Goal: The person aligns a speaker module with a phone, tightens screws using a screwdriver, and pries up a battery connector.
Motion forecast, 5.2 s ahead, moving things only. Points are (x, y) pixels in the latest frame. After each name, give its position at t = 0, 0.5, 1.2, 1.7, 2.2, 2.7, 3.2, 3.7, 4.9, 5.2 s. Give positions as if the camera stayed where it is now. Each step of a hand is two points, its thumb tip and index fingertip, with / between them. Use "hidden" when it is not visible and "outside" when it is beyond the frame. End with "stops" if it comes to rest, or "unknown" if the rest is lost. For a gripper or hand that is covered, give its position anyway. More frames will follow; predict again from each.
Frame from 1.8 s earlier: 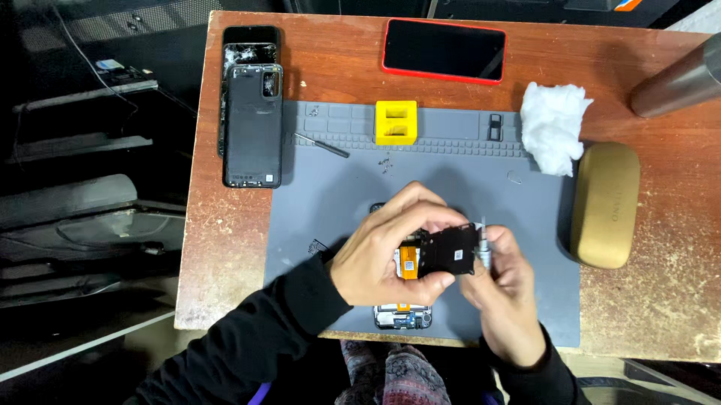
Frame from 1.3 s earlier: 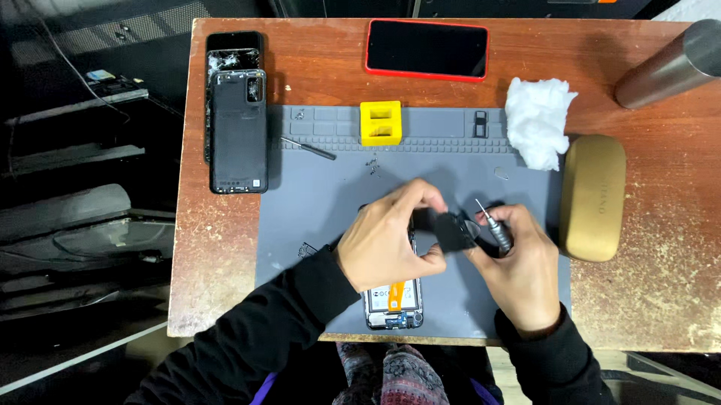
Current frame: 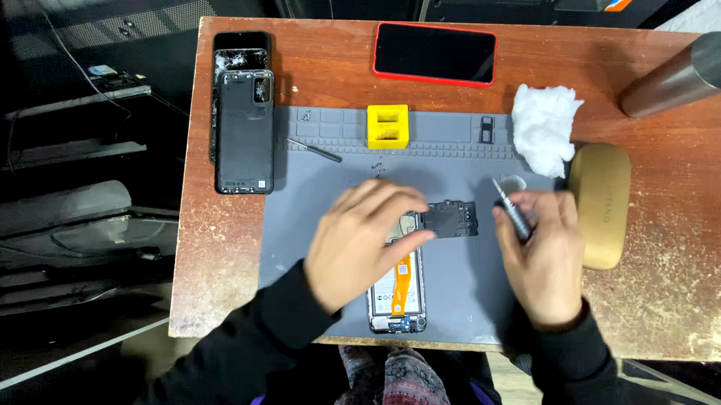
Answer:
silver precision screwdriver: (516, 217) (499, 227) (492, 236) stops
left hand: (433, 243)/(423, 215) (364, 292)/(351, 265) (372, 298)/(362, 256) (364, 302)/(356, 258) (331, 300)/(296, 239) (331, 296)/(295, 242) (331, 297)/(295, 244) unknown
right hand: (499, 213)/(516, 204) (483, 218)/(503, 214) (415, 301)/(422, 270) (415, 297)/(419, 267) (420, 299)/(421, 262) (422, 296)/(420, 264) (423, 300)/(420, 267) stops

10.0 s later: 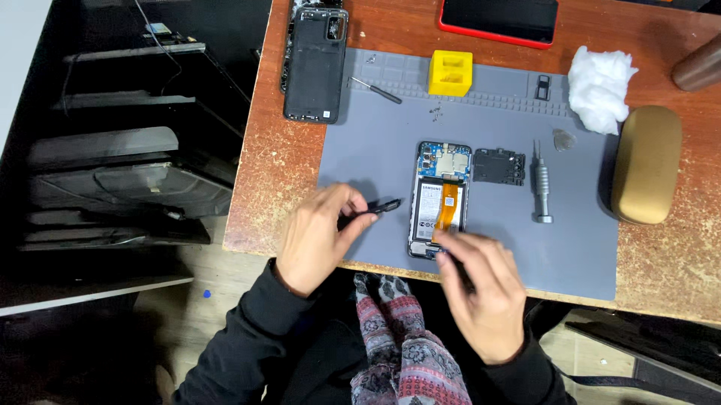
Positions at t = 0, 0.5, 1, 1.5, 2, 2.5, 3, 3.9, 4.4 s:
narrow black speaker module: (377, 208) (427, 275) (446, 269) (441, 253) (436, 250) stops
left hand: (376, 220)/(359, 213) (432, 283)/(411, 265) (423, 273)/(429, 254) (406, 253)/(405, 235) (412, 249)/(409, 238) (418, 248)/(415, 238) (419, 245)/(412, 243) stops
right hand: (440, 257)/(444, 232) (420, 279)/(427, 253) (446, 286)/(452, 264) (446, 268)/(449, 247) (439, 262)/(440, 243) (442, 264)/(446, 242) (449, 260)/(453, 248) (457, 257)/(464, 244) (457, 253)/(466, 248)

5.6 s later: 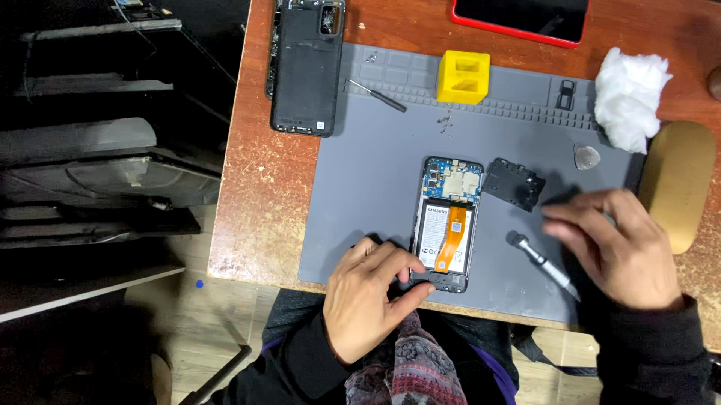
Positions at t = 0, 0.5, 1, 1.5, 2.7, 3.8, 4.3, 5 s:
silver precision screwdriver: (545, 267) (505, 273) (563, 205) (516, 134) (558, 269) (538, 267) (537, 269) (538, 277)
left hand: (429, 281)/(414, 275) (430, 281)/(414, 276) (435, 286)/(414, 274) (439, 274)/(416, 269) (443, 272)/(423, 268) stops
right hand: (549, 231)/(548, 211) (493, 290)/(531, 282) (543, 202)/(546, 199) (510, 136)/(510, 129) (551, 265)/(546, 259) (530, 260)/(538, 272) (527, 262)/(536, 266) (523, 267)/(534, 273)

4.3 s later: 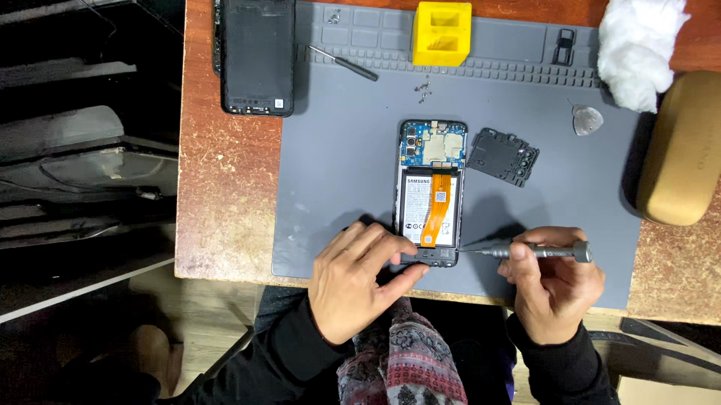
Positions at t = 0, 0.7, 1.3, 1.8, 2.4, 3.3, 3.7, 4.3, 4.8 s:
silver precision screwdriver: (532, 251) (532, 259) (532, 265) (532, 267) (531, 267) (529, 271) (529, 275) (524, 281) (523, 281)
right hand: (520, 244)/(530, 248) (515, 250)/(528, 255) (513, 256)/(525, 258) (511, 255)/(522, 257) (510, 256)/(524, 257) (507, 262)/(569, 263) (507, 263)/(568, 265) (500, 266)/(526, 263) (499, 266)/(520, 263)

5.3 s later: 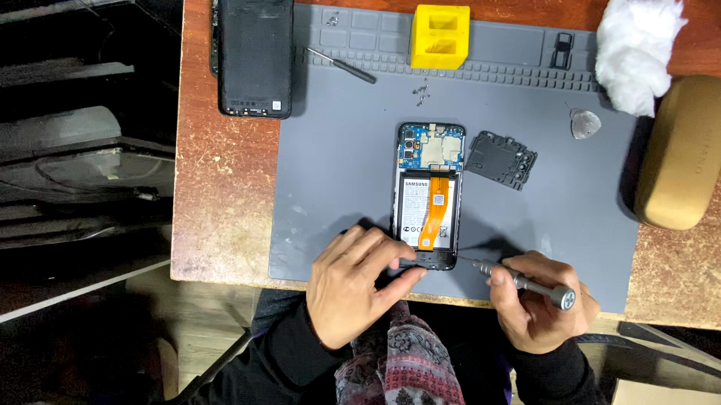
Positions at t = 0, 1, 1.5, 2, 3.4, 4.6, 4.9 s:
silver precision screwdriver: (522, 282) (519, 281) (518, 276) (507, 277) (513, 269) stops
left hand: (422, 264)/(407, 259) (422, 265)/(406, 260) (458, 275)/(441, 263) (476, 271)/(465, 254) (430, 272)/(431, 263) stops
right hand: (499, 269)/(561, 283) (476, 260)/(500, 263) (465, 264)/(485, 265) (481, 283)/(479, 264) (471, 269)/(477, 258) stops

